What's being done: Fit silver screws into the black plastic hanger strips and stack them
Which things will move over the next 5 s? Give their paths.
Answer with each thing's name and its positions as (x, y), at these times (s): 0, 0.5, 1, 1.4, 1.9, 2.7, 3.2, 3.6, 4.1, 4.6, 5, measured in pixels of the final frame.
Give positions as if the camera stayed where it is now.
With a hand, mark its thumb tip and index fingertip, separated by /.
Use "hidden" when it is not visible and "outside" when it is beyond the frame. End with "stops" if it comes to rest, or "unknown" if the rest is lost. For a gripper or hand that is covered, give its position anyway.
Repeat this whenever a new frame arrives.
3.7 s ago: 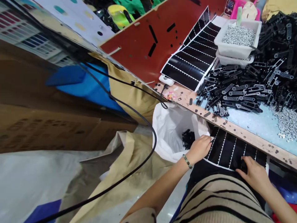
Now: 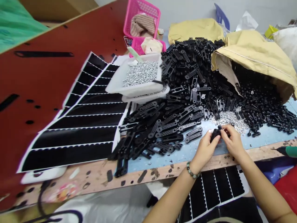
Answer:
black plastic hanger strip: (215, 134) (214, 145) (222, 136) (207, 140) (200, 141) (207, 147) (206, 150) (205, 151) (204, 152) (209, 151) (208, 150)
black plastic hanger strip: hidden (228, 131) (228, 131) (228, 131) (228, 131) (228, 131) (228, 131) (228, 131) (228, 131) (226, 130) (206, 129)
left hand: (220, 136)/(219, 136) (217, 147)/(215, 146) (222, 138)/(223, 133) (208, 143)/(210, 142) (201, 142)/(202, 139) (208, 148)/(210, 148) (206, 147)/(209, 146) (205, 149)/(209, 147) (205, 148)/(209, 148) (207, 151)/(212, 144) (209, 127)/(210, 122)
right hand: (222, 132)/(221, 131) (218, 137)/(218, 142) (230, 139)/(231, 136) (221, 144)/(221, 138) (214, 141)/(212, 138) (214, 149)/(210, 148) (213, 151)/(210, 151) (214, 153)/(210, 153) (214, 153)/(211, 153) (234, 131)/(230, 125) (234, 119)/(232, 114)

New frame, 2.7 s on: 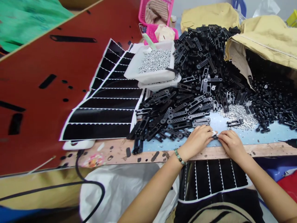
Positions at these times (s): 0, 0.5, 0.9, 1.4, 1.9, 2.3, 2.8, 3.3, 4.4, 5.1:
black plastic hanger strip: (234, 123) (234, 123) (234, 123) (234, 123) (233, 123) (214, 119) (221, 117) (218, 118) (216, 128) (216, 128)
black plastic hanger strip: hidden hidden hidden hidden hidden hidden hidden hidden (227, 104) (220, 107)
left hand: (214, 138)/(216, 138) (212, 137)/(215, 136) (211, 139)/(215, 137) (211, 138)/(214, 139) (213, 141)/(218, 134) (217, 118)/(218, 113) (225, 122)/(225, 116) (221, 120)/(219, 121) (217, 114)/(216, 102) (222, 111)/(222, 113)
right hand: (220, 139)/(216, 138) (219, 142)/(216, 141) (220, 143)/(216, 143) (219, 143)/(216, 143) (241, 125)/(237, 118) (242, 112)/(241, 107) (227, 116)/(228, 113) (227, 127)/(227, 124) (226, 109)/(225, 104) (241, 102)/(240, 99)

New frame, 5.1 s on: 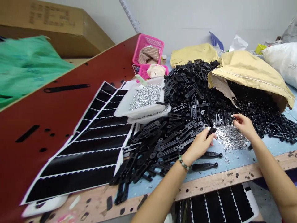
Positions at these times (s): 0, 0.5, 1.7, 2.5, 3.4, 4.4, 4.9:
black plastic hanger strip: (211, 131) (213, 133) (215, 144) (210, 149) (210, 149) hidden hidden
black plastic hanger strip: hidden hidden hidden (224, 114) (210, 125) (212, 137) (210, 155)
left hand: (214, 134)/(215, 136) (216, 135)/(215, 139) (215, 143)/(216, 146) (216, 129)/(216, 123) (215, 129)/(214, 130) (220, 136)/(217, 140) (214, 154)/(210, 159)
right hand: (232, 121)/(230, 118) (220, 133)/(219, 129) (223, 149)/(219, 146) (228, 122)/(228, 118) (234, 118)/(231, 117) (220, 133)/(221, 134) (228, 148)/(227, 150)

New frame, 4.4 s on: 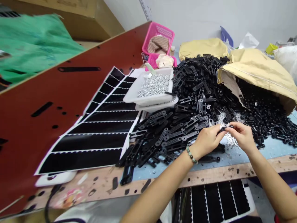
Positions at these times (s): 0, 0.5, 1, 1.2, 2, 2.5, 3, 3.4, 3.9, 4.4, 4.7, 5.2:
black plastic hanger strip: (222, 130) (217, 148) (220, 133) (224, 142) (222, 143) (222, 143) (222, 143) hidden hidden hidden hidden hidden
black plastic hanger strip: hidden hidden hidden hidden (231, 127) (221, 124) (221, 126) (226, 130) (222, 143) (226, 144) (223, 147) (217, 148)
left hand: (226, 133)/(222, 136) (218, 149)/(213, 153) (220, 136)/(220, 138) (223, 145)/(222, 147) (225, 134)/(229, 125) (221, 126)/(222, 128) (226, 128)/(224, 131) (229, 133)/(227, 133) (223, 145)/(218, 147) (225, 145)/(224, 148) (222, 146)/(225, 146) (217, 147)/(220, 147)
right hand: (227, 129)/(227, 130) (231, 145)/(230, 147) (230, 142)/(228, 140) (232, 148)/(228, 146) (233, 129)/(230, 125) (246, 113)/(244, 113) (244, 125)/(244, 123) (230, 130)/(230, 127) (229, 154)/(229, 153) (232, 150)/(232, 145) (230, 152)/(225, 150) (228, 155)/(222, 153)

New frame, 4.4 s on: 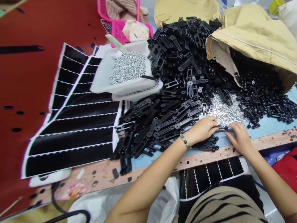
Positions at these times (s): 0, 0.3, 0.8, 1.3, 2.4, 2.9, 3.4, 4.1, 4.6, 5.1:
black plastic hanger strip: (220, 128) (217, 130) (211, 132) (211, 130) (206, 130) (209, 130) (209, 130) hidden hidden hidden
left hand: (219, 128)/(218, 131) (215, 130)/(219, 129) (210, 131)/(214, 131) (209, 129)/(214, 130) (210, 157)/(204, 134) (215, 150)/(203, 131) (208, 150)/(200, 131) (231, 107)/(228, 105) (208, 124)/(211, 123) (210, 133)/(211, 137)
right hand: (226, 133)/(225, 128) (224, 134)/(219, 133) (222, 137)/(216, 136) (221, 137)/(216, 136) (217, 137)/(215, 137) (221, 136)/(218, 129) (224, 137)/(223, 133) (235, 108)/(234, 108) (215, 127)/(215, 128) (221, 116)/(218, 113)

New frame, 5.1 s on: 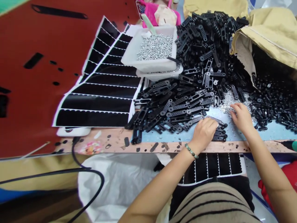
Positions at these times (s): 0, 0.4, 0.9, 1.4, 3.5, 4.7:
green electric screwdriver: (293, 146) hidden hidden hidden hidden (240, 108)
left hand: (217, 125)/(216, 129) (221, 115)/(222, 114) (225, 109)/(226, 110) (220, 134)/(220, 136) (216, 137)/(215, 119) (217, 138)/(217, 120)
right hand: (230, 112)/(227, 108) (234, 110)/(231, 110) (224, 130)/(221, 130) (231, 123)/(225, 121) unknown

